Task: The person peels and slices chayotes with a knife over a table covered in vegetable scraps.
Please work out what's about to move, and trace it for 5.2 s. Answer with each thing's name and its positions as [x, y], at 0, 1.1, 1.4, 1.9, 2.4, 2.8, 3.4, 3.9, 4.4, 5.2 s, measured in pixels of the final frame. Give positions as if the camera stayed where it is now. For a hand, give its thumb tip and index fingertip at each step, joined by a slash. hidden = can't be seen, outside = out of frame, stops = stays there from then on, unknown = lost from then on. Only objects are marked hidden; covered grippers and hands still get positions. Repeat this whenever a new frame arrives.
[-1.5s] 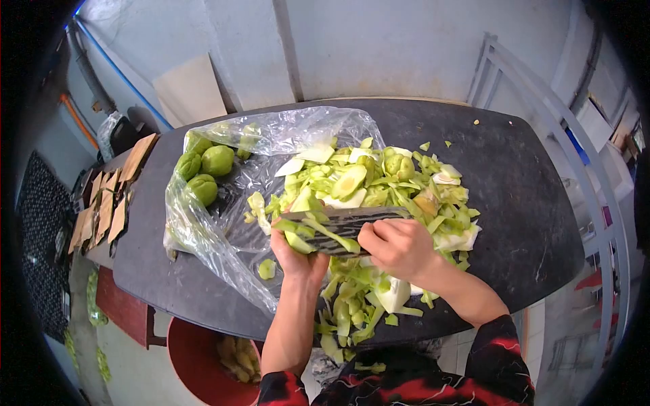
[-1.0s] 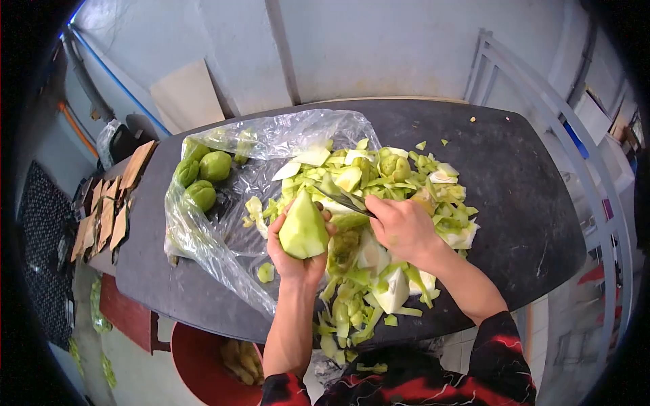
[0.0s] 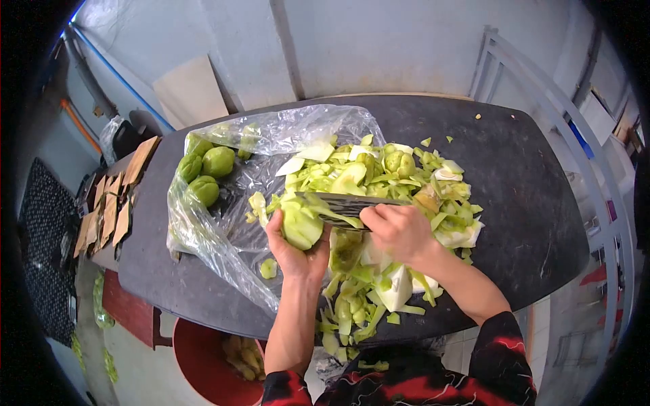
black patterned cleaver with wooden handle: [343, 209] [326, 252] [320, 254] [335, 225] [349, 192] [327, 242] [339, 224] [327, 243] [329, 246] [321, 255]
peeled pale green chayote: [302, 224] [296, 215] [300, 217] [292, 219] [307, 223] [290, 216] [295, 226] [294, 219] [300, 217] [296, 220]
left hand: [272, 211]/[295, 196] [267, 209]/[304, 193] [275, 212]/[311, 199] [264, 214]/[293, 193] [278, 217]/[316, 192] [264, 216]/[297, 199] [270, 217]/[299, 194] [271, 217]/[303, 196] [273, 220]/[307, 197] [268, 218]/[306, 203]
right hand: [377, 224]/[375, 224] [365, 246]/[362, 249] [358, 250]/[356, 249] [368, 235]/[366, 231] [382, 208]/[382, 208] [364, 242]/[364, 240] [373, 232]/[371, 229] [363, 241]/[363, 242] [366, 247]/[364, 246] [358, 255]/[358, 252]

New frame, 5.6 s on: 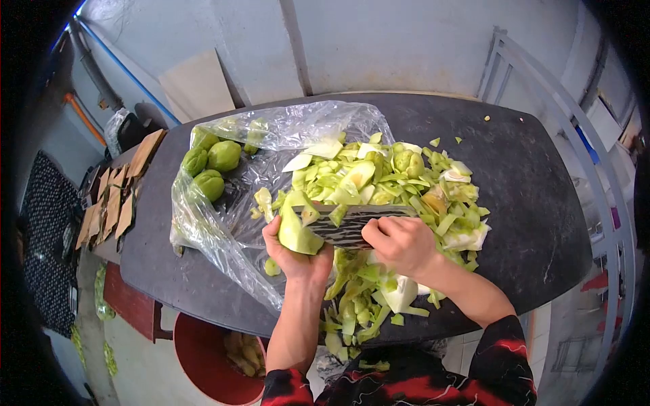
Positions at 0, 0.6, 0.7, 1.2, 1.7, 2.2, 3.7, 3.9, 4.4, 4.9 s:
black patterned cleaver with wooden handle: [343, 223] [348, 213] [355, 200] [332, 238] [340, 234] [343, 230] [336, 245] [345, 224] [354, 222] [345, 225]
peeled pale green chayote: [299, 225] [306, 226] [307, 227] [299, 213] [301, 214] [307, 208] [309, 215] [306, 220] [305, 227] [300, 211]
left hand: [271, 217]/[300, 195] [278, 214]/[305, 195] [276, 221]/[306, 196] [272, 215]/[303, 197] [277, 219]/[303, 194] [282, 211]/[306, 193] [281, 208]/[314, 199] [281, 206]/[310, 195] [278, 208]/[301, 192] [269, 204]/[298, 190]
right hand: [376, 233]/[374, 231] [378, 224]/[379, 224] [385, 217]/[387, 217] [371, 246]/[370, 243] [372, 242]/[375, 241] [377, 237]/[376, 234] [372, 247]/[370, 245] [374, 231]/[373, 229] [382, 228]/[385, 230] [381, 233]/[381, 233]

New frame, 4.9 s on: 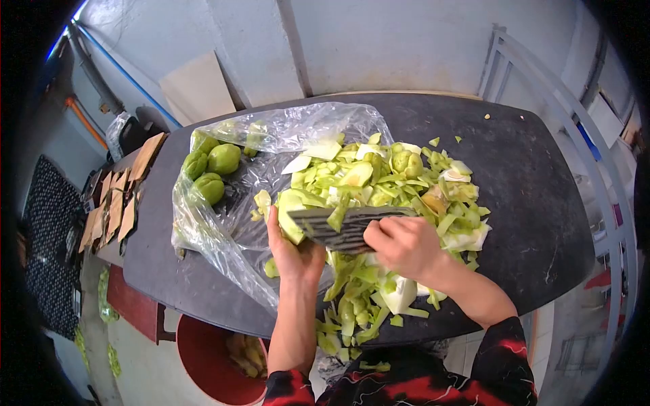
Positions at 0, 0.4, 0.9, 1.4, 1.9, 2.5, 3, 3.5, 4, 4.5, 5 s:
black patterned cleaver with wooden handle: [341, 227] [325, 246] [344, 217] [330, 242] [351, 213] [329, 241] [344, 219] [354, 206] [355, 217] [364, 204] [338, 227]
peeled pale green chayote: [297, 213] [302, 216] [289, 222] [296, 213] [298, 221] [292, 221] [298, 231] [311, 235] [310, 229] [296, 220] [294, 213]
left hand: [266, 206]/[295, 192] [273, 210]/[311, 204] [264, 217]/[290, 199] [272, 216]/[301, 201] [276, 211]/[303, 187] [270, 219]/[300, 204] [269, 217]/[308, 195] [282, 231]/[318, 206] [332, 239]/[305, 208] [264, 207]/[289, 190] [265, 208]/[281, 193]
right hand: [377, 235]/[377, 234] [363, 248]/[362, 248] [375, 227]/[372, 224] [374, 245]/[368, 243] [385, 227]/[387, 227] [368, 243]/[365, 242] [381, 231]/[382, 231] [386, 224]/[388, 220] [394, 236]/[398, 233] [392, 228]/[399, 222] [361, 253]/[367, 251]

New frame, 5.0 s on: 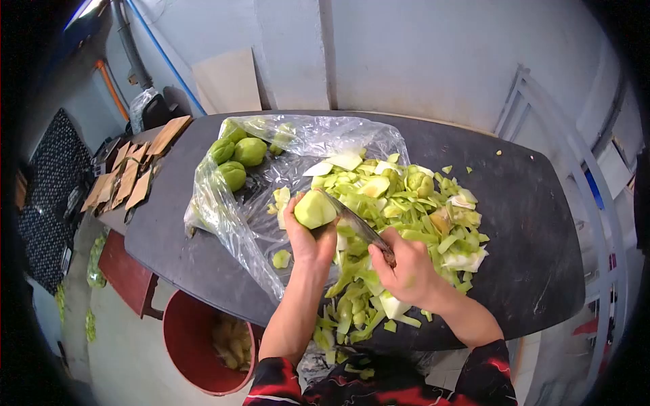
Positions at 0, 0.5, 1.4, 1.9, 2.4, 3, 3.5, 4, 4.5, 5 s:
black patterned cleaver with wooden handle: [357, 223] [359, 221] [373, 215] [361, 217] [357, 215] [377, 213] [375, 214] [374, 216] [369, 217] [359, 211]
peeled pale green chayote: [315, 209] [337, 205] [352, 197] [349, 205] [350, 208] [355, 225] [356, 226] [356, 224] [362, 227] [356, 217]
left hand: [290, 200]/[306, 189] [310, 195]/[321, 184] [328, 177]/[336, 166] [319, 181]/[340, 178] [320, 184]/[339, 181] [361, 236]/[373, 205] [353, 221]/[367, 201] [346, 211]/[370, 201] [352, 208]/[374, 207] [340, 192]/[362, 201]
right hand: [374, 248]/[380, 248] [370, 253]/[379, 254] [379, 247]/[386, 251] [373, 249]/[380, 245] [369, 241]/[378, 241] [382, 245]/[378, 231] [375, 244]/[373, 235] [367, 246]/[369, 240] [360, 251]/[365, 243] [353, 241]/[356, 233]

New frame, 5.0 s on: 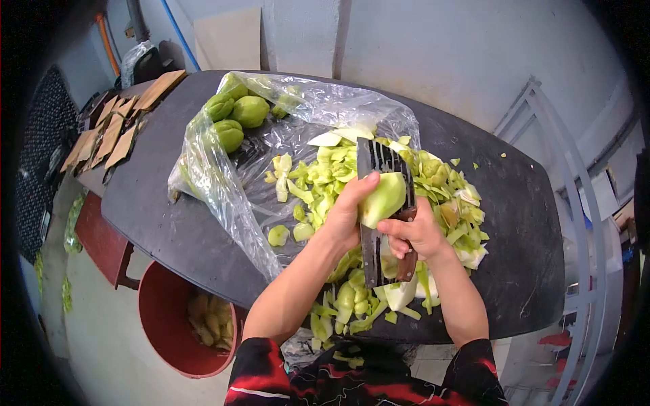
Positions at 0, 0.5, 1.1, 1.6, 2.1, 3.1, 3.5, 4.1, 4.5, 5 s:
black patterned cleaver with wooden handle: [386, 193] [378, 179] [391, 176] [415, 187] [409, 199] [404, 206] [407, 198] [405, 193] [354, 239] [361, 229]
peeled pale green chayote: [381, 199] [325, 163] [313, 165] [361, 161] [356, 172] [364, 188] [376, 199] [348, 178] [329, 183] [360, 191]
peeled chayote half: hidden [357, 178] [341, 195] stops
left hand: [369, 169]/[388, 182] [340, 148]/[325, 147] [283, 154]/[293, 147] [334, 155]/[357, 146] [331, 154]/[359, 151] [350, 164]/[371, 163] [366, 170]/[396, 172] [318, 158]/[349, 151] [281, 178]/[320, 156] [321, 191]/[355, 170]
right hand: [376, 226]/[378, 217] [362, 203]/[371, 200] [389, 190]/[396, 196] [414, 201]/[419, 205] [423, 205]/[423, 215] [412, 213]/[417, 225] [413, 206]/[418, 220] [413, 221]/[419, 214] [383, 263]/[384, 252] [391, 254]/[392, 240]

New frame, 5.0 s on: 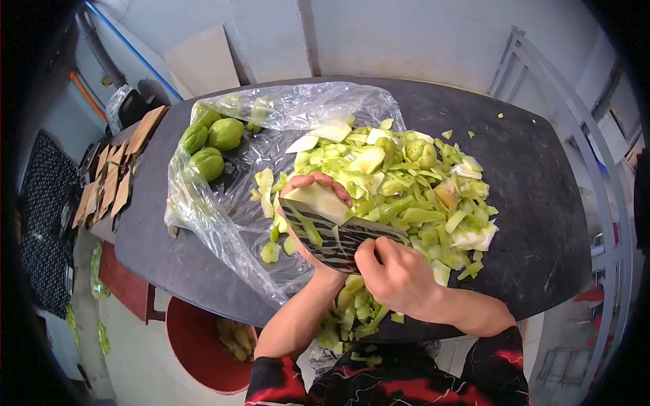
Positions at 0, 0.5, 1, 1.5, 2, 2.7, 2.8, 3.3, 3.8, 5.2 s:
black patterned cleaver with wooden handle: [333, 240] [342, 221] [371, 198] [368, 201] [362, 217] [375, 199] [375, 200] [373, 208] [369, 198] [450, 159]
peeled pale green chayote: [318, 202] [329, 193] [339, 199] [317, 189] [310, 186] [310, 194] [312, 196] [327, 207] [338, 201] [226, 339]
left hand: [277, 211]/[308, 181] [314, 209]/[315, 161] [331, 200]/[329, 154] [296, 180]/[314, 151] [288, 182]/[303, 154] [274, 178]/[300, 154] [275, 178]/[301, 155] [293, 188]/[319, 163] [314, 185]/[325, 163] [215, 329]/[225, 333]
right hand: [372, 260]/[368, 247] [375, 258]/[375, 248] [400, 223]/[406, 216] [397, 225]/[396, 216] [387, 237]/[388, 229] [395, 216]/[397, 220] [396, 217]/[400, 221] [385, 223]/[394, 229] [378, 219]/[390, 229] [457, 186]/[458, 187]

